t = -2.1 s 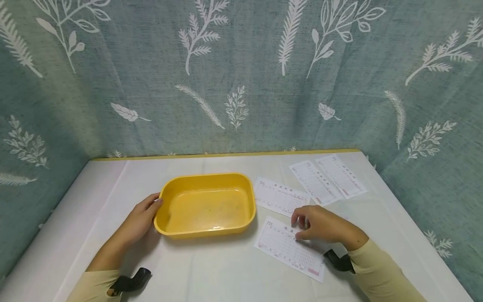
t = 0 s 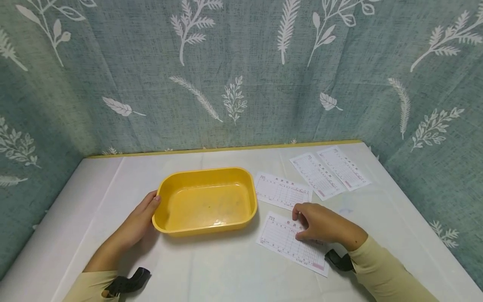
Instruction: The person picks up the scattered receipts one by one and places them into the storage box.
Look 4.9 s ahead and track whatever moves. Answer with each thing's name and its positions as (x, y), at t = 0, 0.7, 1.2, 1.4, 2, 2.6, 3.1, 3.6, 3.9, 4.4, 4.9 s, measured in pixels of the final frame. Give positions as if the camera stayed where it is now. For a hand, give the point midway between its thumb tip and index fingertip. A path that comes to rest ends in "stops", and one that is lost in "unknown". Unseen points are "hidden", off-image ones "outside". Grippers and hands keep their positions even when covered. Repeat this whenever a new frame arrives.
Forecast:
white receipt with red print: (292, 244) (292, 245) (294, 244) (294, 243) (295, 238) (290, 235) (288, 236) (280, 228) (279, 225) (274, 226) (263, 218)
right hand: (288, 228) (288, 230) (287, 232) (286, 231) (289, 218) (291, 221) (288, 222) (282, 215) (282, 212) (279, 211) (268, 204)

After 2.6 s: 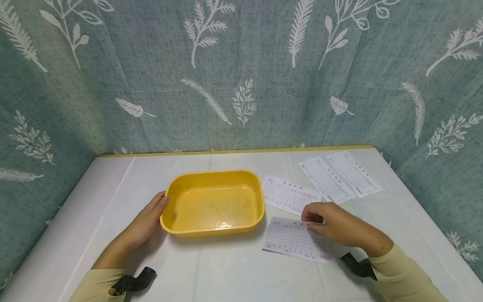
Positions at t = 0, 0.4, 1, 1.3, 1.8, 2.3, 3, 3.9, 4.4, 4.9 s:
white receipt with red print: (298, 240) (296, 241) (288, 232) (288, 230) (282, 230) (271, 222) (250, 204) (227, 200) (220, 201) (214, 203)
right hand: (299, 226) (296, 227) (291, 219) (291, 216) (288, 215) (276, 208) (255, 191) (232, 185) (223, 186) (216, 187)

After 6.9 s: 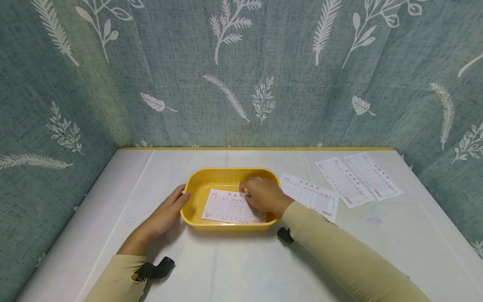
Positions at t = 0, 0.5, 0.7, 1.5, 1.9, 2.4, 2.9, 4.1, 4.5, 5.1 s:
right hand: (236, 195) (236, 195) (237, 195) (237, 174) (261, 176) (290, 168) (296, 167) (301, 187) (302, 190) (304, 192)

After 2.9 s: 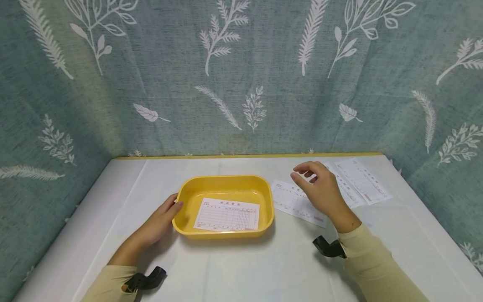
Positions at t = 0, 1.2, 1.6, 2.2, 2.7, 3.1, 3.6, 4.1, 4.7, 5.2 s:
right hand: (286, 172) (292, 192) (294, 195) (296, 197) stops

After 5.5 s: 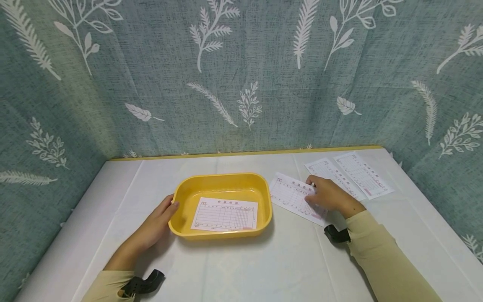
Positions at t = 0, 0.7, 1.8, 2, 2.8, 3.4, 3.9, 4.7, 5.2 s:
white receipt with red print: (298, 198) (298, 195) (297, 180) (296, 179) (290, 177) (278, 184) (269, 188) (254, 197) (242, 198)
right hand: (299, 193) (301, 186) (306, 171) (306, 170) (301, 170) (292, 177) (282, 178) (265, 184) (251, 183)

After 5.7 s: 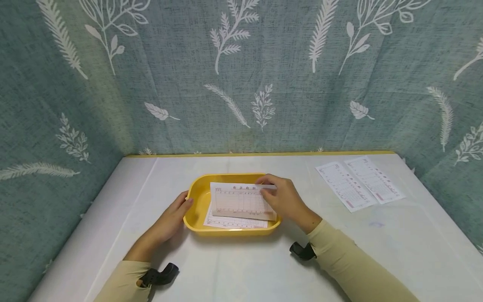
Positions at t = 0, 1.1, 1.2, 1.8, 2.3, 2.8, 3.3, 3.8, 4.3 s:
white receipt with red print: (244, 201) (242, 209) stops
right hand: (252, 187) (252, 196) (252, 196) (251, 198) (251, 197) (256, 191) (274, 199) (291, 194) (309, 184)

